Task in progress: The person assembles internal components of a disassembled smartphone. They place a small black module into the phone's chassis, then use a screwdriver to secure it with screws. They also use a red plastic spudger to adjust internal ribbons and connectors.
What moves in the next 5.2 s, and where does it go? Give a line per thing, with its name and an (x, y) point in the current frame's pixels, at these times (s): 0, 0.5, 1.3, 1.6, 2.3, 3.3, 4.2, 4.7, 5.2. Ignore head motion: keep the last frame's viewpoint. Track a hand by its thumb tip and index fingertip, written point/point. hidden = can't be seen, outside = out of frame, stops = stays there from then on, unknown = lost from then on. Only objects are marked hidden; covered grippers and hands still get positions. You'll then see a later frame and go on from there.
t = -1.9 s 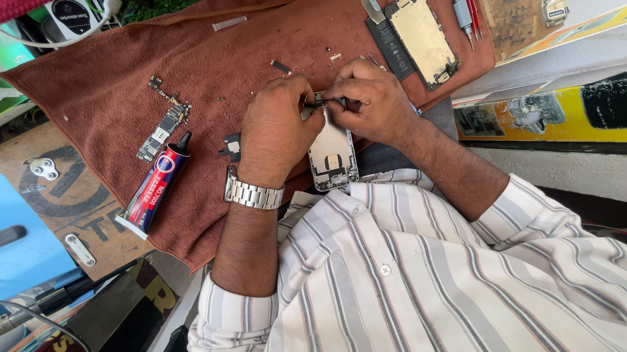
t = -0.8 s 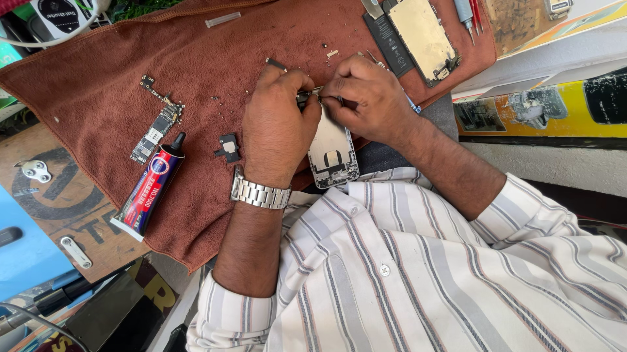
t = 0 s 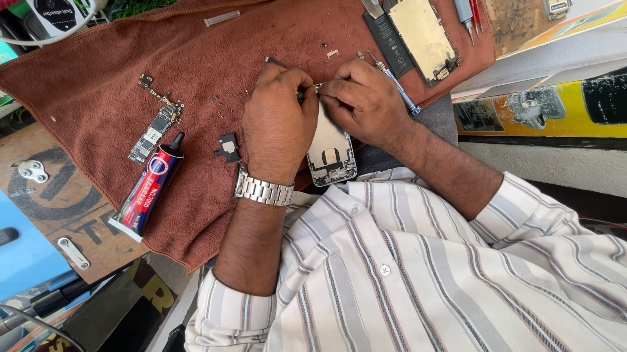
silver phone chassis: (329, 145) (328, 144) (383, 134) (420, 108) (403, 160) (400, 161) (405, 167) stops
black flex cable module: (308, 94) hidden hidden hidden (400, 95) (404, 93) (407, 106) (416, 102) (416, 100)
left hand: (312, 90)/(306, 88) (312, 90)/(304, 85) (380, 92)/(371, 80) (418, 116)/(411, 95) (401, 98)/(400, 83) (398, 111)/(396, 76) (401, 125)/(401, 47) (409, 126)/(415, 48) (410, 126)/(413, 84)
right hand: (328, 99)/(326, 93) (325, 99)/(323, 88) (391, 95)/(386, 82) (435, 113)/(432, 100) (425, 111)/(443, 78) (424, 100)/(437, 87) (420, 101)/(434, 96) (429, 101)/(442, 98) (425, 100)/(445, 98)

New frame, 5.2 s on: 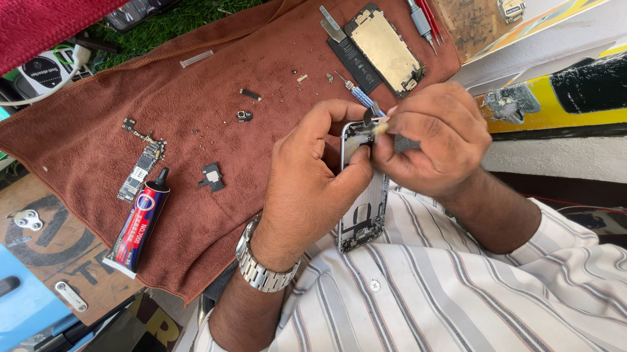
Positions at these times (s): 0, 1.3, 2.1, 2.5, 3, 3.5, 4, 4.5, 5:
silver phone chassis: (367, 194) (362, 175) (360, 178) (355, 177) (375, 164) (387, 157) (408, 179) (399, 173) (373, 181)
black flex cable module: (367, 128) (353, 137) (354, 127) (349, 132) (368, 136) hidden hidden hidden (371, 134)
left hand: (365, 152)/(362, 115) (357, 143)/(357, 113) (357, 143)/(355, 117) (349, 139)/(348, 115) (383, 182)/(362, 132) (379, 164)/(370, 143) (398, 183)/(391, 181) (390, 171)/(387, 163) (364, 136)/(359, 117)
right hand: (377, 126)/(393, 124) (375, 132)/(364, 127) (363, 126)/(376, 119) (357, 131)/(362, 129) (379, 142)/(384, 101) (380, 151)/(414, 139) (389, 183)/(438, 173) (401, 181)/(429, 158) (392, 138)/(395, 117)

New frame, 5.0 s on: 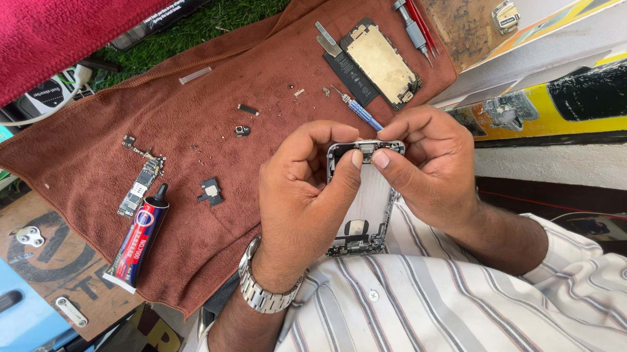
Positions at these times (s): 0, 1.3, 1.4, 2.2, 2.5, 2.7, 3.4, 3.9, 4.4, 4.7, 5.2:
silver phone chassis: (367, 198) (377, 199) (377, 200) (379, 203) (379, 203) (379, 202) (373, 220) (377, 223) (377, 226) (381, 223) (379, 208)
black flex cable module: (364, 153) (362, 161) (362, 161) (362, 155) (362, 156) (363, 158) (373, 164) (378, 170) (377, 167) (380, 172) (375, 164)
left hand: (357, 155)/(352, 136) (373, 166)/(367, 144) (374, 168)/(365, 144) (378, 180)/(367, 129) (378, 180)/(370, 129) (376, 181)/(371, 133) (376, 191)/(374, 139) (381, 193)/(379, 143) (380, 198)/(381, 144) (385, 197)/(385, 148) (375, 194)/(381, 144)
right hand: (385, 155)/(388, 135) (382, 154)/(383, 145) (381, 154)/(383, 146) (387, 146)/(382, 129) (386, 148)/(386, 128) (382, 152)/(385, 138) (382, 155)/(389, 144) (390, 160)/(397, 148) (391, 163)/(404, 153) (396, 162)/(405, 151) (393, 157)/(399, 138)

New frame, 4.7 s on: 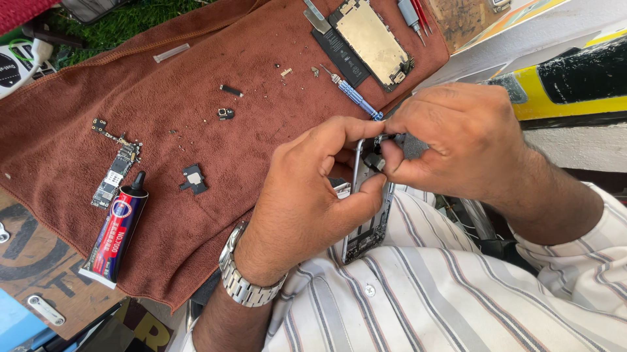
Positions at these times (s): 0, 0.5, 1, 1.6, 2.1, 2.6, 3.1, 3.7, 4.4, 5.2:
silver phone chassis: (376, 207) (373, 191) (372, 189) (372, 184) (363, 191) (358, 196) stops
black flex cable module: (374, 154) (369, 145) (365, 144) (360, 141) (359, 146) (356, 151) stops
left hand: (381, 180)/(380, 127) (369, 177)/(375, 123) (367, 171)/(374, 120) (364, 169)/(370, 120) (344, 146)/(356, 130) (350, 155)/(343, 142) (346, 150)/(345, 140) (334, 133)/(350, 126) (341, 138)/(356, 131) (338, 142)/(354, 132)
right hand: (390, 143)/(401, 131) (388, 137)/(394, 116) (389, 132)/(385, 127) (384, 133)/(384, 126) (376, 148)/(371, 132) (366, 153)/(363, 136) (366, 152)/(362, 132) (364, 139)/(365, 116) stops

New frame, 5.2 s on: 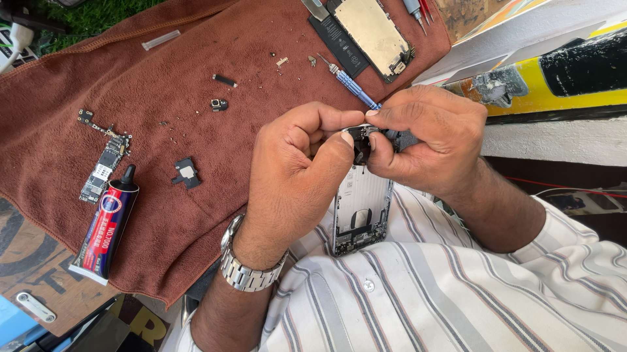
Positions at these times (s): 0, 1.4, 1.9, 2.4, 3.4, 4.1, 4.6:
silver phone chassis: (362, 192) (273, 145) (266, 147) (264, 148) (255, 150) (263, 146) (267, 143)
grey precision screwdriver: (412, 6) hidden hidden hidden (334, 79) (358, 50) (310, 18)
black flex cable module: (361, 142) (279, 122) stops
left hand: (345, 135)/(361, 124) (290, 176)/(284, 137) (290, 176)/(285, 135) (289, 171)/(289, 138) (294, 173)/(285, 137) (299, 165)/(288, 129) (300, 165)/(290, 131)
right hand: (368, 130)/(374, 112) (376, 25)/(380, 32) unknown

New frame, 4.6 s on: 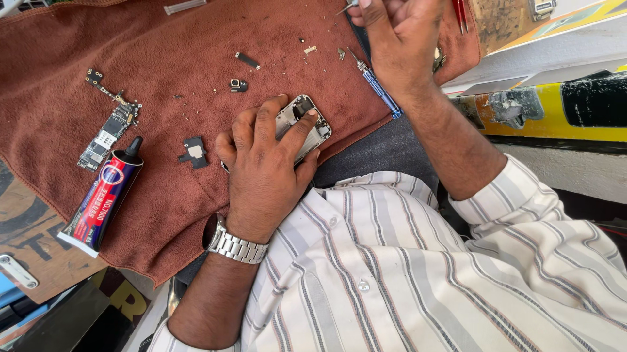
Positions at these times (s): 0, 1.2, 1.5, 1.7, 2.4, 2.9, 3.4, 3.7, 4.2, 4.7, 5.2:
silver phone chassis: (286, 129) (279, 137) (280, 139) (278, 139) (277, 137) (277, 137) (279, 135) stops
grey precision screwdriver: (353, 4) (372, 90) (373, 87) (372, 86) (367, 94) (355, 111) (362, 104) (358, 108) (347, 116) (328, 121) (320, 121)
left hand: (317, 156)/(313, 120) (311, 128)/(306, 118) (315, 128)/(312, 118) (323, 134)/(313, 123) (317, 131)/(308, 126) (312, 131)/(305, 124) (326, 150)/(312, 122) (324, 150)/(312, 123) (324, 152)/(311, 124) (322, 155)/(313, 124) (319, 154)/(311, 123)
right hand: outside (354, 103)/(398, 54) (359, 99)/(396, 48) (356, 98)/(394, 46) (345, 110)/(392, 59) (336, 128)/(375, 80) (344, 120)/(390, 71) (342, 123)/(382, 76) (327, 126)/(342, 91) (343, 126)/(328, 110) (333, 124)/(315, 87)

